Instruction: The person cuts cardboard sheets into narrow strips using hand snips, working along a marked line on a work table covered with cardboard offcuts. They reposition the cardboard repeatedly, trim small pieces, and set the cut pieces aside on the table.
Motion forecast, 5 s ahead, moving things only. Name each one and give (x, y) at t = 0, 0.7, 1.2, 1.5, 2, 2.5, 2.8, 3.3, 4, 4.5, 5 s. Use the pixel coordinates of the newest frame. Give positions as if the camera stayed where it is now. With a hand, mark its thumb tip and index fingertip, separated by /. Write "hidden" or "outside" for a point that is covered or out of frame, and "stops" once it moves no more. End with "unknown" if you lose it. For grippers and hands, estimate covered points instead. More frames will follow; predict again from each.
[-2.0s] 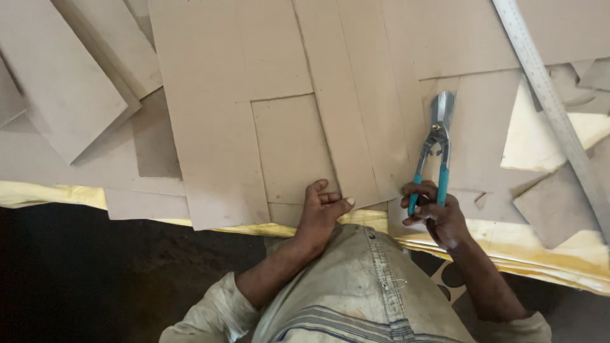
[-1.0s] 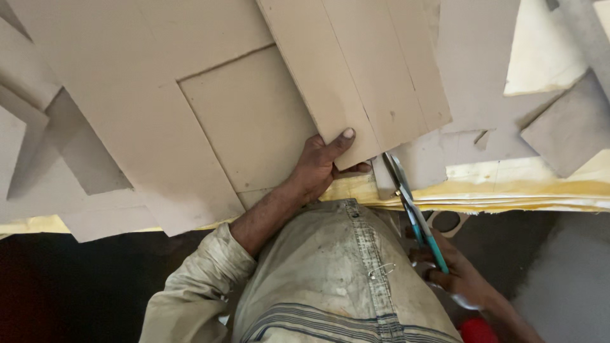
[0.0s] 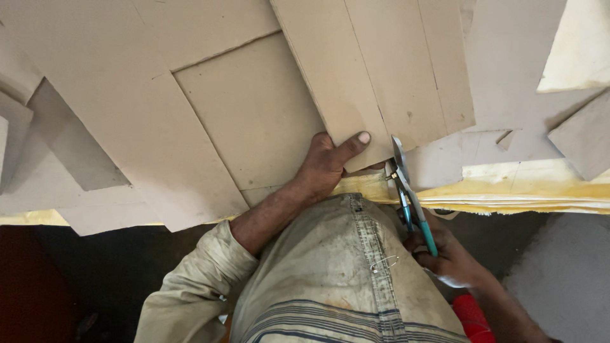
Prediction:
metal snips with teal handles: (408, 195) (409, 189) (411, 183) (419, 197) (420, 196) (415, 187) (410, 177) (406, 165) (404, 166) (387, 137) (373, 115)
long cardboard sheet with marked lines: (381, 74) (378, 54) (375, 49) (372, 52) (370, 56) (365, 57) (357, 55) (350, 55) (353, 61) (340, 55) (336, 56)
left hand: (363, 136)/(373, 136) (365, 114)/(377, 130) (369, 118)/(377, 128) (374, 129)/(379, 134) (374, 138)/(377, 139) (370, 140)/(375, 139) (361, 141)/(367, 138) (361, 138)/(369, 137) (345, 119)/(354, 125) stops
right hand: (416, 259)/(412, 256) (416, 244)/(406, 227) (425, 241)/(421, 238) (436, 258)/(426, 243) (430, 250)/(429, 249) (421, 241)/(422, 235) (434, 246)/(431, 243) (423, 229)/(406, 216) (416, 235)/(406, 222) (414, 220)/(394, 197) (396, 202)/(380, 183)

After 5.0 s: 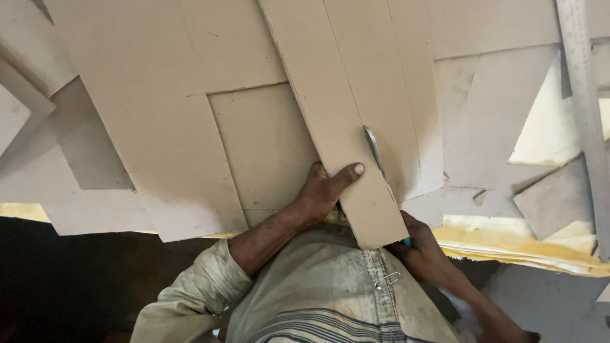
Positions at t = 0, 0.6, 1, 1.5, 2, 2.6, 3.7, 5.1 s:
metal snips with teal handles: (379, 164) (407, 187) (404, 187) (415, 208) (397, 173) (394, 164) (422, 173) (399, 151)
long cardboard sheet with marked lines: (362, 114) (386, 141) (384, 136) (388, 138) (383, 139) (380, 138) (423, 175) (409, 140)
left hand: (360, 167)/(366, 169) (381, 166)/(381, 164) (380, 171)/(379, 178) (373, 171)/(375, 181) (377, 172)/(377, 179) (376, 173)/(379, 181) (376, 192)/(383, 181) (394, 194)/(402, 185)
right hand: (389, 241)/(378, 222) (432, 285)/(420, 248) (436, 292)/(428, 260) (429, 281)/(416, 263) (421, 264)/(411, 232) (413, 233)/(397, 218) (426, 276)/(417, 251) (400, 243)/(396, 226)

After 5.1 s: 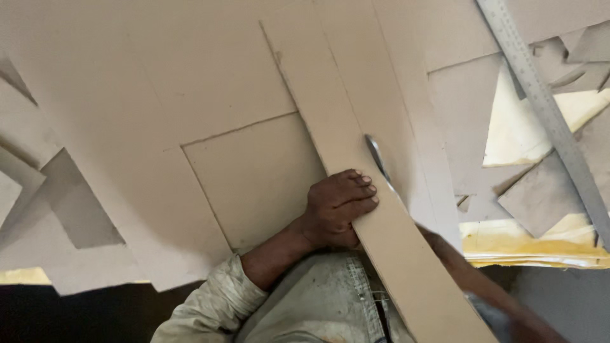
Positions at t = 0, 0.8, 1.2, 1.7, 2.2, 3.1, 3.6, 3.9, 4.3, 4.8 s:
metal snips with teal handles: (379, 162) (380, 178) (373, 162) (367, 159) (362, 157) (358, 162) (356, 160) (354, 155) (348, 153) (347, 151)
long cardboard sheet with marked lines: (374, 152) (383, 182) (374, 182) (376, 184) (373, 189) (372, 202) (368, 202) (369, 200) (367, 204) (368, 208)
left hand: (369, 206)/(374, 196) (357, 205)/(361, 196) (355, 204)/(361, 196) (359, 219)/(361, 205) (366, 232)/(362, 216) (347, 212)/(346, 198) (350, 221)/(346, 204) (354, 227)/(347, 204) (353, 234)/(346, 214) (355, 246)/(345, 226)
right hand: (394, 253)/(388, 237) (400, 265)/(393, 247) (418, 271)/(411, 251) (448, 272)/(436, 249) (388, 242)/(381, 221) (383, 251)/(375, 229) (381, 246)/(372, 223) (383, 248)/(373, 226) (376, 244)/(366, 222) (376, 243)/(366, 220)

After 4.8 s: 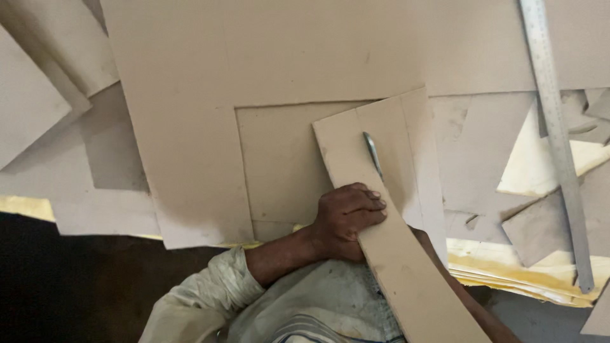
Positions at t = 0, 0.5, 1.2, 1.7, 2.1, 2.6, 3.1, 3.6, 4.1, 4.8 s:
metal snips with teal handles: (374, 154) (372, 149) (371, 160) (442, 213) (492, 241) (443, 222) (518, 121) (433, 234) (401, 259) (404, 253)
long cardboard sheet with marked lines: (398, 205) (397, 207) (414, 209) (414, 209) (408, 220) (409, 224) (428, 128) (397, 123) (409, 152) (406, 147)
narrow cardboard strip: hidden hidden (397, 275) (212, 89) (199, 87) (197, 106) stops
left hand: (385, 236)/(383, 214) (384, 243)/(384, 223) (385, 269)/(388, 248) (224, 119)/(185, 95) (202, 124)/(153, 104) (390, 237)/(380, 213) (397, 211)/(399, 201) (379, 180)/(387, 179) (393, 193)/(396, 190) (394, 195)/(396, 197)
right hand: (385, 245)/(378, 223) (384, 239)/(377, 218) (373, 229)/(368, 215) (409, 260)/(404, 253) (447, 261)/(457, 252) (429, 253)/(442, 249) (460, 174)/(454, 169) (432, 302)/(417, 277) (408, 330)/(400, 321) (405, 322)/(394, 312)

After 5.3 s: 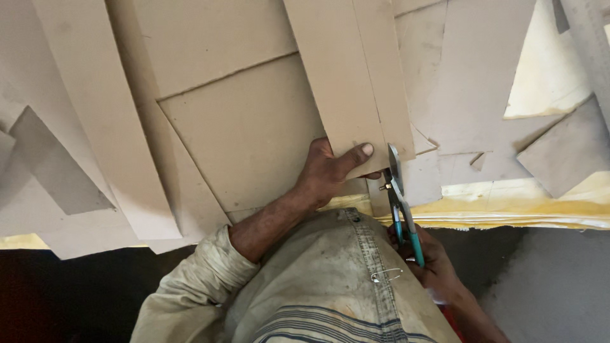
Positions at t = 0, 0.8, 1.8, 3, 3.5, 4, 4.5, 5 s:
metal snips with teal handles: (400, 202) (397, 202) (400, 206) (402, 192) (401, 190) (395, 172) (404, 175) (402, 169)
long cardboard sheet with marked lines: (351, 84) (344, 75) (328, 87) (333, 102) (331, 103) (329, 103) (333, 108) (334, 114)
left hand: (370, 148)/(377, 149) (366, 142)/(371, 155) (366, 170)/(368, 164) (355, 153)/(362, 154) (358, 162)/(363, 162) (361, 168)/(368, 164) (355, 144)/(361, 140) (360, 149)/(363, 145)
right hand: (405, 265)/(402, 261) (402, 262)/(397, 249) (409, 268)/(402, 244) (425, 273)/(405, 246) (418, 262)/(400, 226) (401, 239)/(394, 218) (411, 246)/(407, 232) (419, 217)/(402, 211)

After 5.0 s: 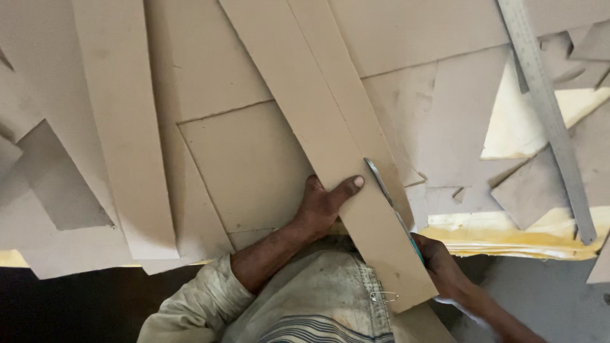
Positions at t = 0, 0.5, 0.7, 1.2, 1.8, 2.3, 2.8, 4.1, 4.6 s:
metal snips with teal handles: (391, 200) (385, 192) (393, 198) (381, 194) (384, 189) (376, 176) (371, 176) (356, 140) (367, 173)
long cardboard sheet with marked lines: (335, 148) (334, 151) (346, 155) (348, 168) (360, 181) (360, 180) (354, 186) (359, 194) (358, 210)
left hand: (359, 181)/(360, 177) (358, 183)/(360, 180) (343, 161)/(349, 164) (347, 176)/(350, 174) (356, 184)/(358, 183) (349, 196)/(343, 199) (359, 212)/(360, 192) (368, 225)/(365, 202) (344, 208)/(342, 189)
right hand: (407, 245)/(390, 239) (397, 256)/(387, 241) (406, 264)/(395, 246) (401, 269)/(392, 256) (412, 264)/(402, 244) (410, 260)/(397, 250) (407, 265)/(393, 244) (384, 231)/(378, 214) (390, 240)/(384, 224)

